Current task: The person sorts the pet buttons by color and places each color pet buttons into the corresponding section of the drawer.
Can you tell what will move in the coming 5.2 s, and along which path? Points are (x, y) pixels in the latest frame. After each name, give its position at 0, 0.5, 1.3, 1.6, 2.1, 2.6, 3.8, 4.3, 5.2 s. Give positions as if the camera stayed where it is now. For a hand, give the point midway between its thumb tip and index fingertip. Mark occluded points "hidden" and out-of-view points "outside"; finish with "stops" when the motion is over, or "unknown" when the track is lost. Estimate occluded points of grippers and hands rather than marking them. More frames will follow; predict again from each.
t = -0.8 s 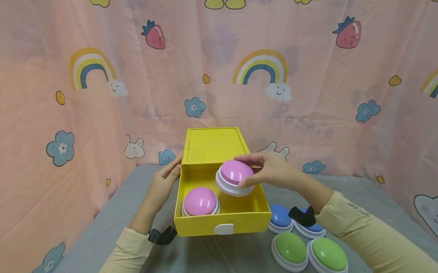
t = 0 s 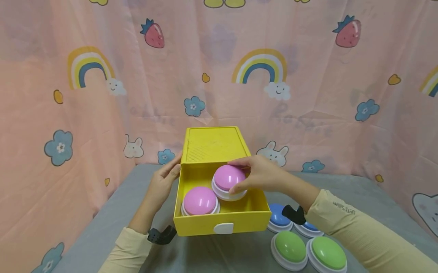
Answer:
right hand: (233, 178) (234, 179) (231, 183) (232, 184) (233, 178) (244, 186) (236, 249) (235, 239) (234, 223)

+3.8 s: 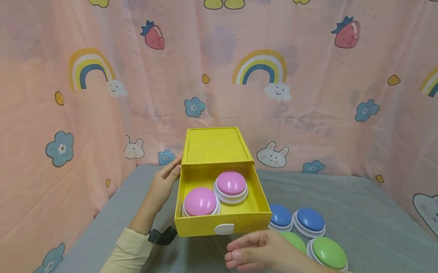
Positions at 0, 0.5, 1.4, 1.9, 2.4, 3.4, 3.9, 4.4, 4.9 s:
yellow drawer with white handle: (223, 222) (223, 222) (223, 221) (223, 215) (221, 206) (219, 187) (218, 182) (218, 179) (218, 177)
right hand: (236, 249) (235, 240) (234, 224) (233, 216) (231, 206) (229, 186) (228, 181) (228, 178) (228, 175)

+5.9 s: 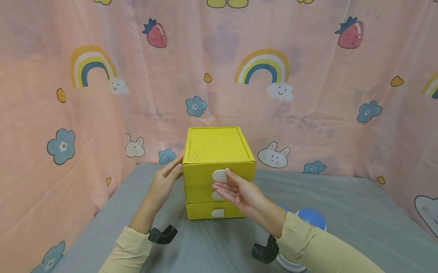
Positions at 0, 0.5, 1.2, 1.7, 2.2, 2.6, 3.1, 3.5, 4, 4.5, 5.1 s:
yellow drawer with white handle: (209, 194) (209, 194) (209, 194) (209, 194) (209, 194) (218, 192) (218, 193) (217, 197) (218, 207) (219, 217) (220, 232)
right hand: (230, 172) (230, 171) (229, 172) (233, 187) (230, 195) (228, 193) (227, 192) (227, 197) (227, 208) (228, 221) (228, 238)

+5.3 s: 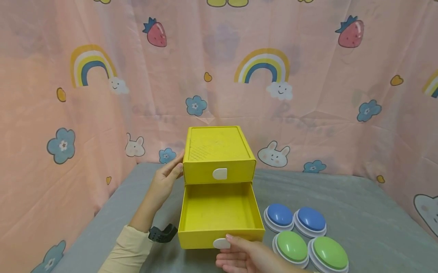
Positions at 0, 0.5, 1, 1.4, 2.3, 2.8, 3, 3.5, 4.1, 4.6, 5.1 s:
yellow drawer with white handle: (221, 235) (222, 243) (223, 247) stops
blue pet button: (279, 217) (279, 217) (279, 217) (279, 217) (279, 217) (279, 217) (279, 217) (279, 217) (279, 215) (278, 215) (279, 200)
right hand: (229, 243) (229, 252) (229, 255) (229, 257) (265, 235) (287, 199) (288, 199) (285, 205) (282, 212) (282, 212) (284, 196)

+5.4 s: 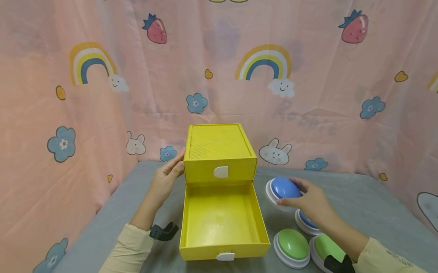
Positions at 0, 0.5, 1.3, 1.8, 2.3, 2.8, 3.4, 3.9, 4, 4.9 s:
blue pet button: (283, 193) (273, 191) (236, 196) (217, 208) (207, 216) (205, 220) (203, 223) stops
right hand: (288, 187) (278, 186) (241, 191) (221, 204) (212, 213) (209, 216) (207, 218) (210, 215) (213, 210) (284, 197)

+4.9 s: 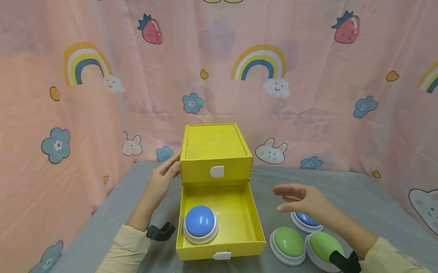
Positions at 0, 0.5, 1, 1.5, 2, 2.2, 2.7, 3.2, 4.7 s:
blue pet button: (307, 221) (307, 221) (307, 221) (307, 216) (307, 216) (307, 216) (303, 203) (288, 196) (243, 195)
right hand: (280, 196) (302, 197) (314, 204) (313, 209) (312, 210) (312, 209) (308, 196) (295, 190) (250, 189)

